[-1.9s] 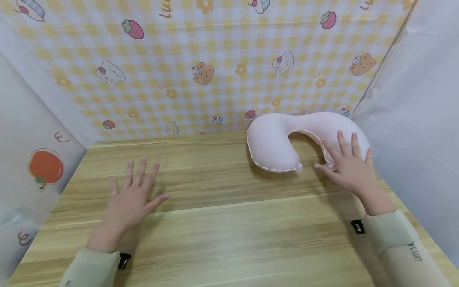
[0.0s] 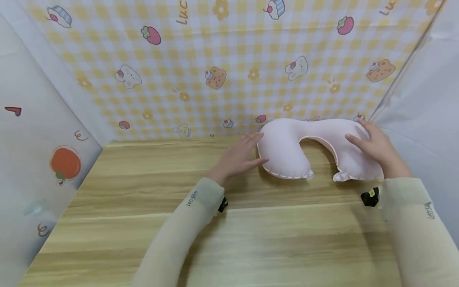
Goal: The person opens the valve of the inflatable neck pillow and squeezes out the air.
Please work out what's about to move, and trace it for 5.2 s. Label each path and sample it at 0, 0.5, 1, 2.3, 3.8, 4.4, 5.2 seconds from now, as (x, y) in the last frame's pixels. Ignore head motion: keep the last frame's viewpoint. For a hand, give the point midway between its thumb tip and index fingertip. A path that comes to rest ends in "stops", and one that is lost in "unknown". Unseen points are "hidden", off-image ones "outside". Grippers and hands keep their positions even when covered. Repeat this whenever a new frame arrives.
pink inflatable neck pillow: (316, 129) (316, 129) (315, 130) (301, 131) (282, 140) (272, 145) (257, 153)
left hand: (264, 147) (275, 143) unknown
right hand: (354, 124) (356, 127) (356, 131) (338, 135) (318, 145) (309, 149) (296, 159)

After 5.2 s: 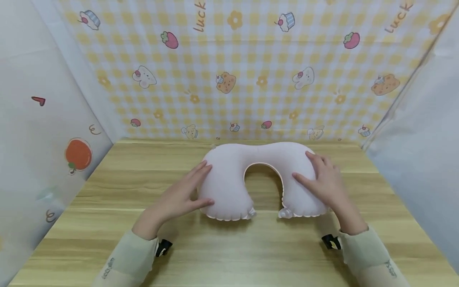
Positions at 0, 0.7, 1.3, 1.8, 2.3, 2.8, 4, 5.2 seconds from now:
pink inflatable neck pillow: (263, 155) (249, 161) (246, 164) (243, 166) (243, 168) (243, 168) (243, 168) (242, 172)
left hand: (209, 184) (191, 189) (187, 193) (182, 193) (177, 177) (182, 158) (188, 161) (186, 163)
right hand: (300, 163) (293, 177) (291, 184) (290, 188) (295, 177) (270, 145) (206, 158) (200, 170)

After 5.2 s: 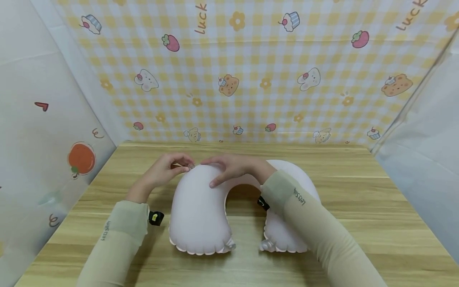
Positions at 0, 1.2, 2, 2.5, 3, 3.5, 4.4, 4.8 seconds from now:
left hand: (188, 167) (185, 170) (187, 167) (189, 167) (191, 172) (191, 174) (192, 177) (192, 178)

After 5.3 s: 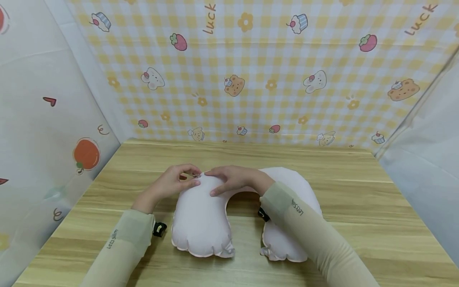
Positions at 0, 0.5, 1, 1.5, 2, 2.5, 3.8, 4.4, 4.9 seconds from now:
left hand: (197, 179) (195, 179) (178, 180) (189, 190) (192, 193) (191, 194) (192, 197) stops

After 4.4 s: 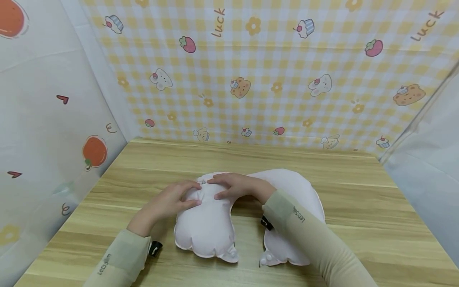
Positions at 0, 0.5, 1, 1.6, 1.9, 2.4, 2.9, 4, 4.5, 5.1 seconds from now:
left hand: (197, 197) (197, 198) (197, 198) (196, 200) (198, 200) (197, 202) (197, 203) (202, 209) (201, 211) (201, 213)
right hand: (208, 191) (208, 191) (208, 192) (208, 194) (209, 195) (209, 196) (209, 197) (216, 197) (217, 200) (217, 202)

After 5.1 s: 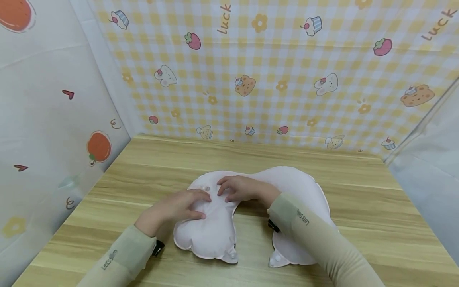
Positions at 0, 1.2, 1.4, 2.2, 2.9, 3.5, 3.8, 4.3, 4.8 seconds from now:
left hand: (204, 210) (204, 212) (202, 212) (194, 213) (188, 214) (187, 216) (190, 200) (208, 186) (208, 192)
right hand: (220, 200) (221, 201) (221, 201) (220, 198) (221, 197) (229, 194) (228, 190) stops

